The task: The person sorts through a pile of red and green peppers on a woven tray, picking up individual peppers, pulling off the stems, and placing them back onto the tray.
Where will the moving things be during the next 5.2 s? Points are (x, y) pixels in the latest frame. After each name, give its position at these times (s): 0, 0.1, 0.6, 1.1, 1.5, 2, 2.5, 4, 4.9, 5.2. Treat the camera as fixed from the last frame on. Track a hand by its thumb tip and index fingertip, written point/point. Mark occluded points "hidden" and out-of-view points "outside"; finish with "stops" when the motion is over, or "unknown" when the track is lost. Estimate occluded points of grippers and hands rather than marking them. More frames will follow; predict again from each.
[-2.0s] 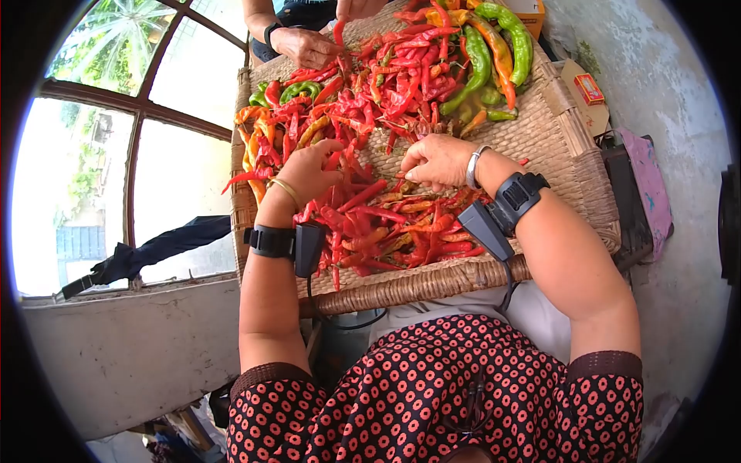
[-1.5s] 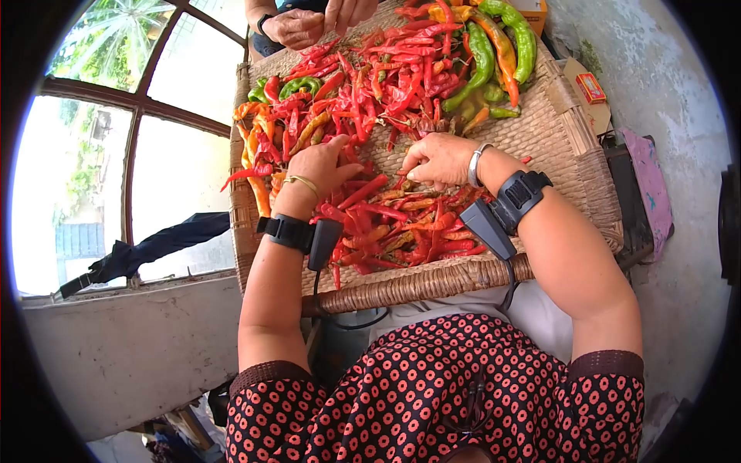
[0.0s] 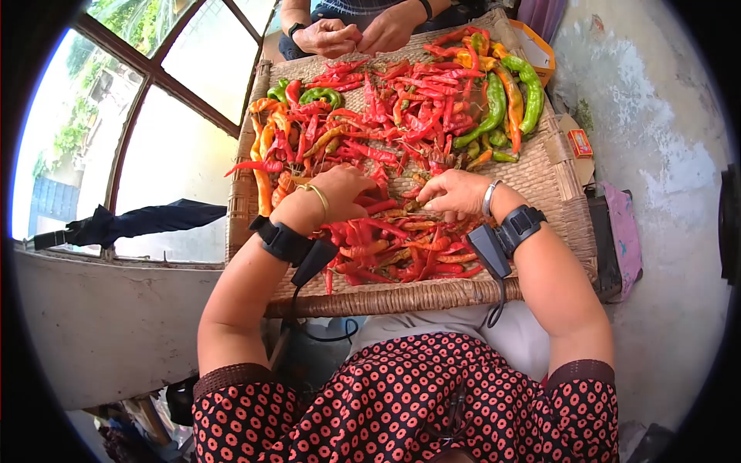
small orange chili pepper: hidden hidden (415, 200) (404, 208) (393, 204) (414, 204) (419, 209) hidden hidden hidden
left hand: (365, 207)/(376, 187) (367, 222)/(378, 207) (376, 258)/(392, 237) (372, 237)/(383, 221) (366, 236)/(376, 224) (382, 244)/(389, 234) (377, 240)/(390, 218) (381, 196)/(382, 186) (373, 176)/(362, 164) (348, 158)/(344, 163)
right hand: (429, 209)/(424, 203) (430, 210)/(427, 209) (416, 255)/(411, 245) (499, 260)/(511, 262) (399, 228)/(399, 225) (417, 194)/(421, 199) (430, 214)/(428, 206) (397, 195)/(393, 184) (397, 188)/(400, 187) (403, 186)/(403, 182)

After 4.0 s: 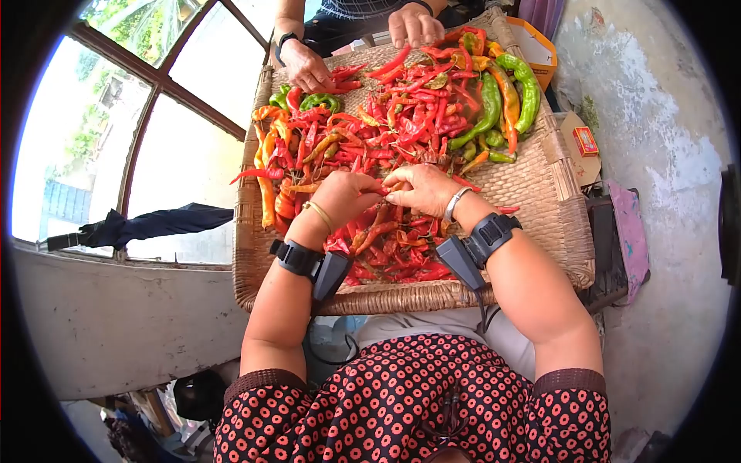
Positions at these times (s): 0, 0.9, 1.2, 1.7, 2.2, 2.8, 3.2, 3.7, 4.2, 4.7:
curved red chili pepper: hidden hidden hidden hidden hidden hidden (370, 177) (342, 104) (368, 111) (368, 111)
left hand: (374, 199)/(376, 190) (369, 180)/(359, 169) (343, 163)/(340, 168) (359, 169)/(356, 147) (361, 181)/(364, 172) (367, 187)/(364, 163) (366, 196)/(363, 185) (318, 125)/(323, 116) (378, 204)/(378, 190) (366, 197)/(359, 186)
right hand: (389, 199)/(387, 187) (390, 192)/(394, 190) (397, 189)/(398, 186) (398, 192)/(401, 190) (398, 194)/(399, 191) (402, 197)/(401, 193) (401, 198)/(401, 193) (403, 197)/(401, 192) (406, 190)/(405, 175) (416, 196)/(421, 195)

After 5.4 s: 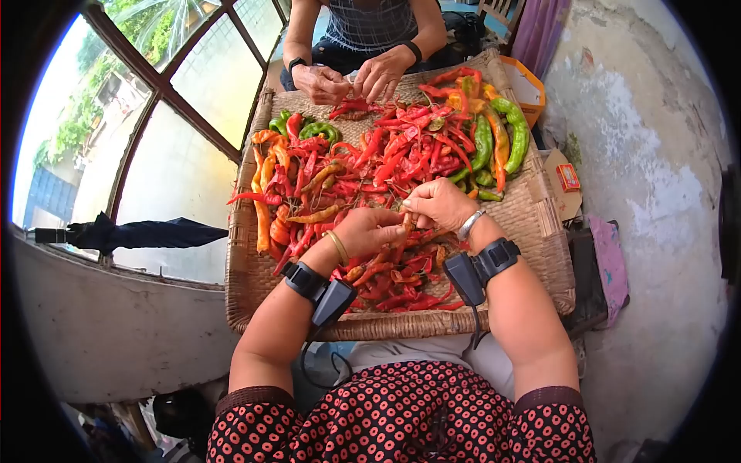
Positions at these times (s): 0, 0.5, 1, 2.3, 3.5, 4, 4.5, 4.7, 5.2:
small orange chili pepper: (406, 220) (382, 186) (397, 217) hidden hidden hidden hidden hidden hidden
left hand: (401, 230)/(401, 225) (376, 213)/(375, 202) (363, 234)/(362, 228) (367, 183)/(373, 193) (359, 206)/(355, 192) (357, 222)/(348, 211) (379, 224)/(379, 211) (376, 248)/(374, 237) (379, 243)/(376, 241)
right hand: (404, 202)/(406, 214) (406, 233)/(404, 218) (414, 260)/(427, 258) (413, 182)/(406, 188) (393, 227)/(396, 235) (397, 228)/(397, 231) (401, 244)/(401, 239) (402, 236)/(393, 220) (413, 239)/(415, 234)

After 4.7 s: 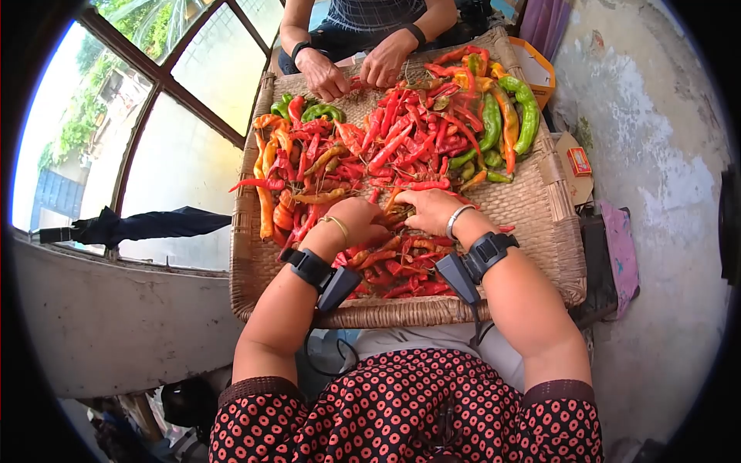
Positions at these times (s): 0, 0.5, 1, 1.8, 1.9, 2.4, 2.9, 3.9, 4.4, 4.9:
brownish orange chili pepper: (391, 218) (400, 219) (422, 131) hidden hidden hidden hidden hidden hidden hidden
thick red chili pepper: hidden hidden (363, 188) (434, 143) (469, 126) hidden hidden hidden hidden hidden
left hand: (381, 232)/(378, 220) (384, 227)/(381, 225) (354, 169)/(358, 171) (373, 187)/(368, 179) (364, 202)/(353, 191) (369, 215)/(360, 207) (376, 214)/(368, 209) (344, 150)/(347, 136) (398, 218)/(398, 213) (345, 172)/(342, 155)
right hand: (408, 219)/(398, 202) (418, 223)/(421, 217) (437, 154)/(432, 165) (421, 161)/(422, 170) (457, 125)/(443, 130) (423, 167)/(425, 160) (451, 169)/(457, 166) (427, 232)/(426, 219) (410, 224)/(412, 220) (413, 194)/(416, 188)

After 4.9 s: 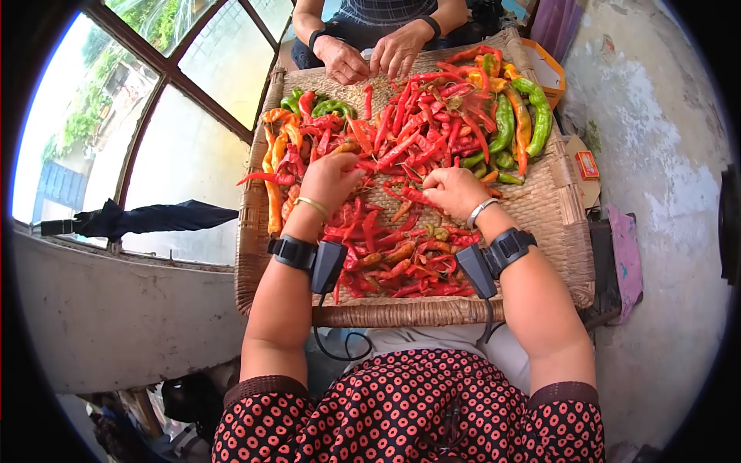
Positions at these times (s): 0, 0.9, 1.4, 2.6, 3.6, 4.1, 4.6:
wrinkled orange chili pepper: hidden (355, 188) (372, 136) hidden hidden hidden hidden
yellow-orange chili pepper: hidden hidden hidden hidden (386, 176) (357, 114) (365, 119)
left hand: (357, 168)/(354, 151) (361, 165)/(359, 165) (352, 131)/(347, 118) (375, 175)/(370, 163) (370, 151)/(369, 127) (368, 129)/(368, 126) (373, 172)/(375, 168)
right hand: (425, 192)/(428, 187) (426, 207)/(426, 200) (429, 214)/(429, 205) (425, 218)/(426, 210) stops

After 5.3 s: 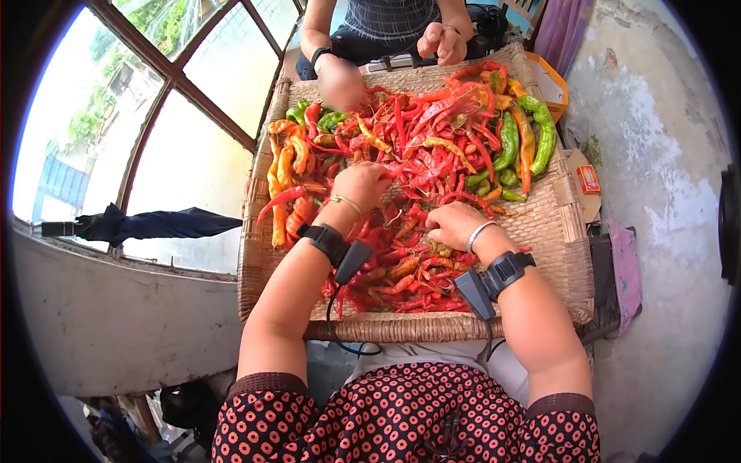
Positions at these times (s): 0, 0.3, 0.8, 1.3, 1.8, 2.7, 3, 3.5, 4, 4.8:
long red chili pepper: hidden hidden hidden hidden hidden hidden hidden (362, 201) (377, 176) (402, 157)
left hand: (386, 180)/(383, 174) (373, 201)/(363, 190) (373, 179)/(378, 167) (375, 202)/(380, 196) (349, 200)/(355, 197) (330, 192)/(327, 186) (344, 200)/(333, 201) (364, 192)/(354, 189) (377, 166)/(368, 167) (338, 190)/(340, 191)

